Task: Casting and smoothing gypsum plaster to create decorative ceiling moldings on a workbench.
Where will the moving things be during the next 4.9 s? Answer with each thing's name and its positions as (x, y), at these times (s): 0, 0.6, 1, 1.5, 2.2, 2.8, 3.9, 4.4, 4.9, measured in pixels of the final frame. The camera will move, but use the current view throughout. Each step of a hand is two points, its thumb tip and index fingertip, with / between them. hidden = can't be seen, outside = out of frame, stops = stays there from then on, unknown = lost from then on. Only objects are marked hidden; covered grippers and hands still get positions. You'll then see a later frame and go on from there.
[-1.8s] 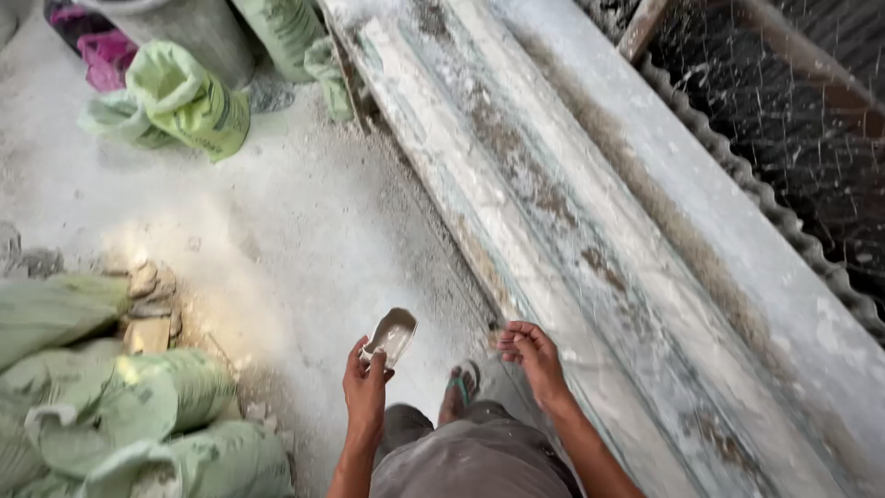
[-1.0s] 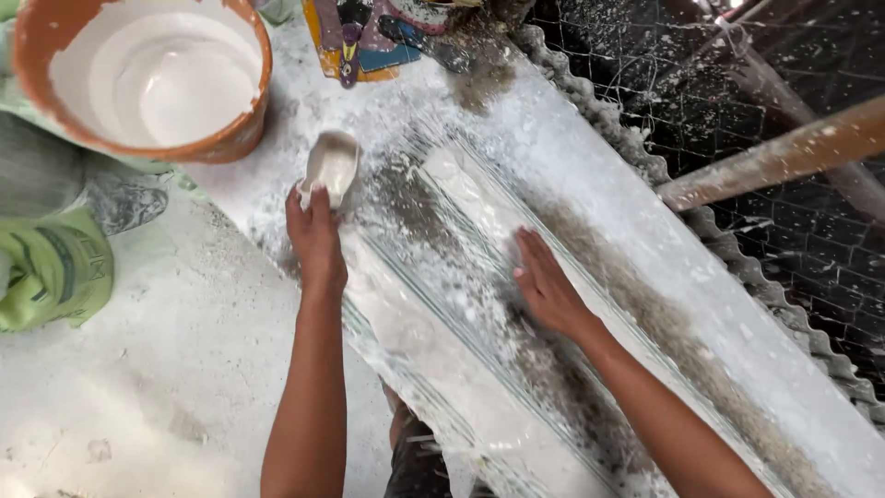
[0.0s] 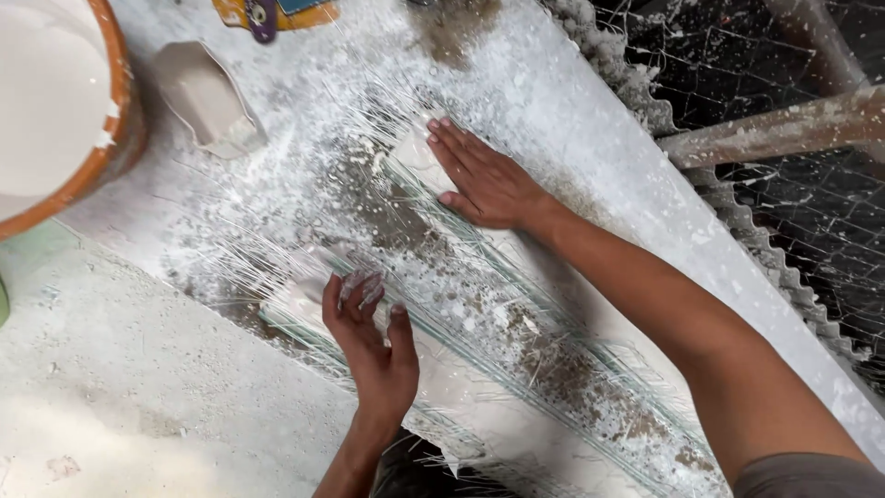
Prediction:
left hand: (399, 309)/(339, 275) outside/(528, 469) outside outside outside outside outside outside outside
right hand: (438, 195)/(433, 135) (631, 368)/(617, 313) (786, 497)/(776, 445) outside outside outside outside outside outside

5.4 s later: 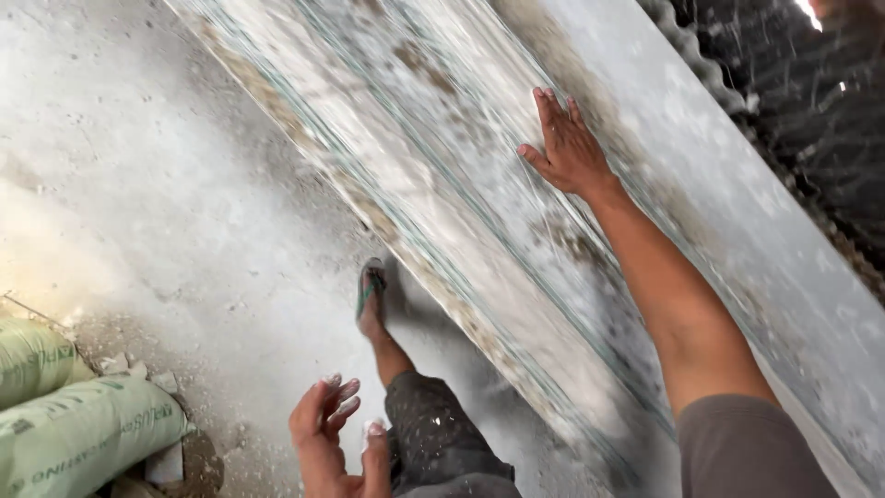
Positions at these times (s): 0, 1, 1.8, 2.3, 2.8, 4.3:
left hand: (370, 423)/(317, 386) (97, 33)/(72, 4) outside outside outside (270, 240)/(222, 200)
right hand: (521, 151)/(541, 94) outside outside outside outside (365, 174)/(362, 130)

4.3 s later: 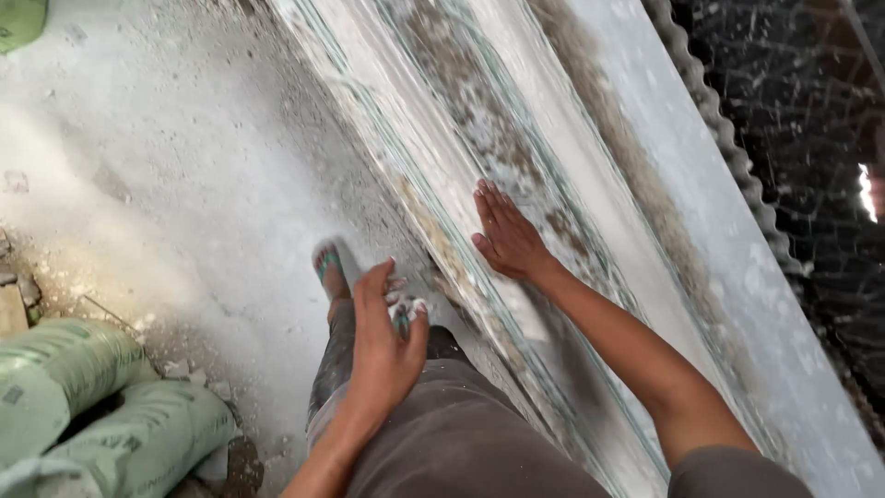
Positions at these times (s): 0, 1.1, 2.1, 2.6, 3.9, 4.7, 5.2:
left hand: (415, 304)/(384, 259) outside outside outside outside outside outside
right hand: (476, 232)/(481, 189) outside outside outside outside outside (545, 417)/(562, 380)

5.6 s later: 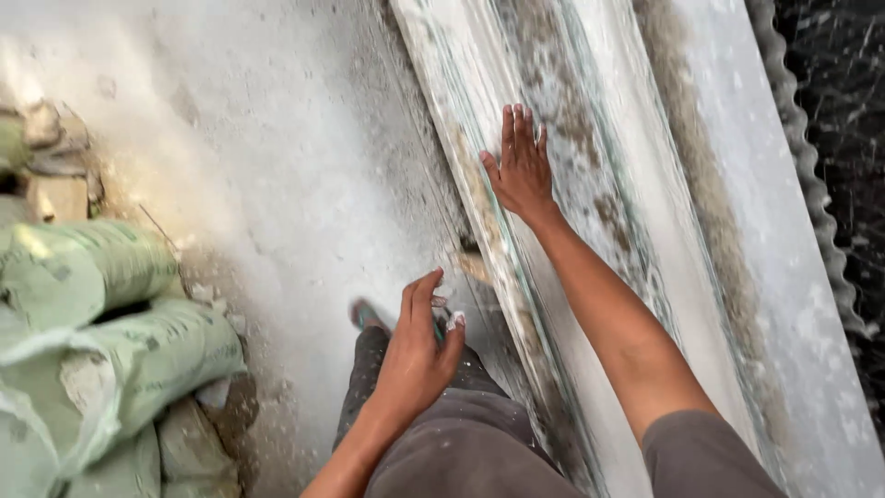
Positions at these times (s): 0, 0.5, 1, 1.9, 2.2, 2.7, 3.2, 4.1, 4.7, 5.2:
left hand: (456, 322)/(436, 269) (294, 29)/outside outside outside outside outside outside outside outside outside
right hand: (482, 151)/(510, 106) outside outside outside outside outside outside outside outside outside

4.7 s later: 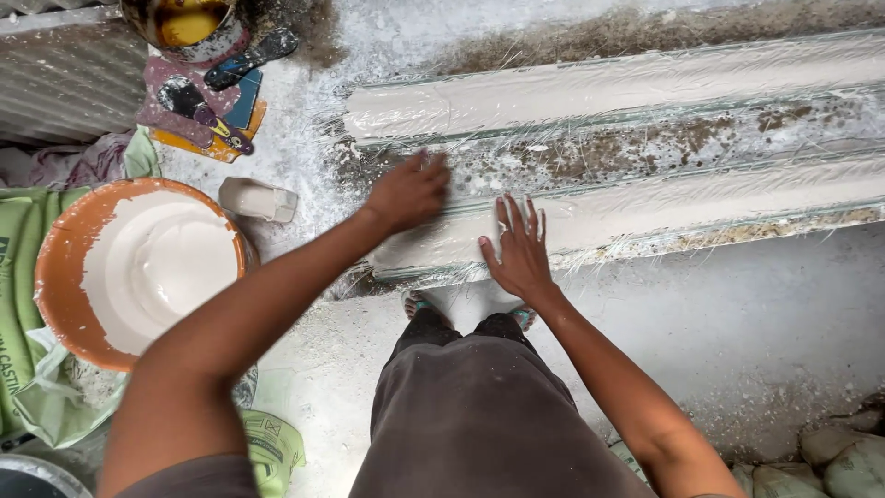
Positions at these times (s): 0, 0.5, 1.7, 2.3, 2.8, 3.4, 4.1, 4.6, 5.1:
left hand: (427, 206)/(439, 195) (350, 218)/(391, 207) (670, 166)/(694, 153) (858, 161)/(882, 148) outside outside outside outside outside
right hand: (484, 239)/(502, 205) (491, 241)/(509, 207) (717, 229)/(737, 198) outside outside outside outside outside outside

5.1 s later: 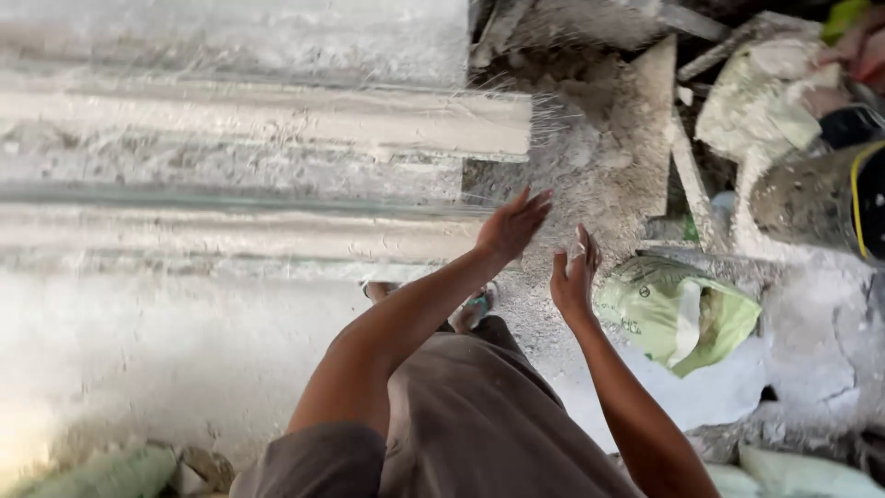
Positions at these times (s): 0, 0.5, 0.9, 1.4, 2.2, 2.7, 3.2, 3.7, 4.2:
left hand: (527, 239)/(549, 211) (476, 225)/(524, 198) (275, 245)/(295, 236) (250, 224)/(278, 208) (426, 232)/(454, 213) (468, 232)/(498, 216) (493, 261)/(493, 227) (413, 230)/(396, 202) (482, 259)/(488, 224)
right hand: (558, 250)/(580, 226) (532, 213)/(540, 192) (374, 237)/(369, 223) (452, 267)/(464, 228) (458, 258)/(484, 225) (520, 262)/(551, 235) (552, 227)/(552, 211) (505, 210)/(511, 223) (507, 222)/(500, 221)

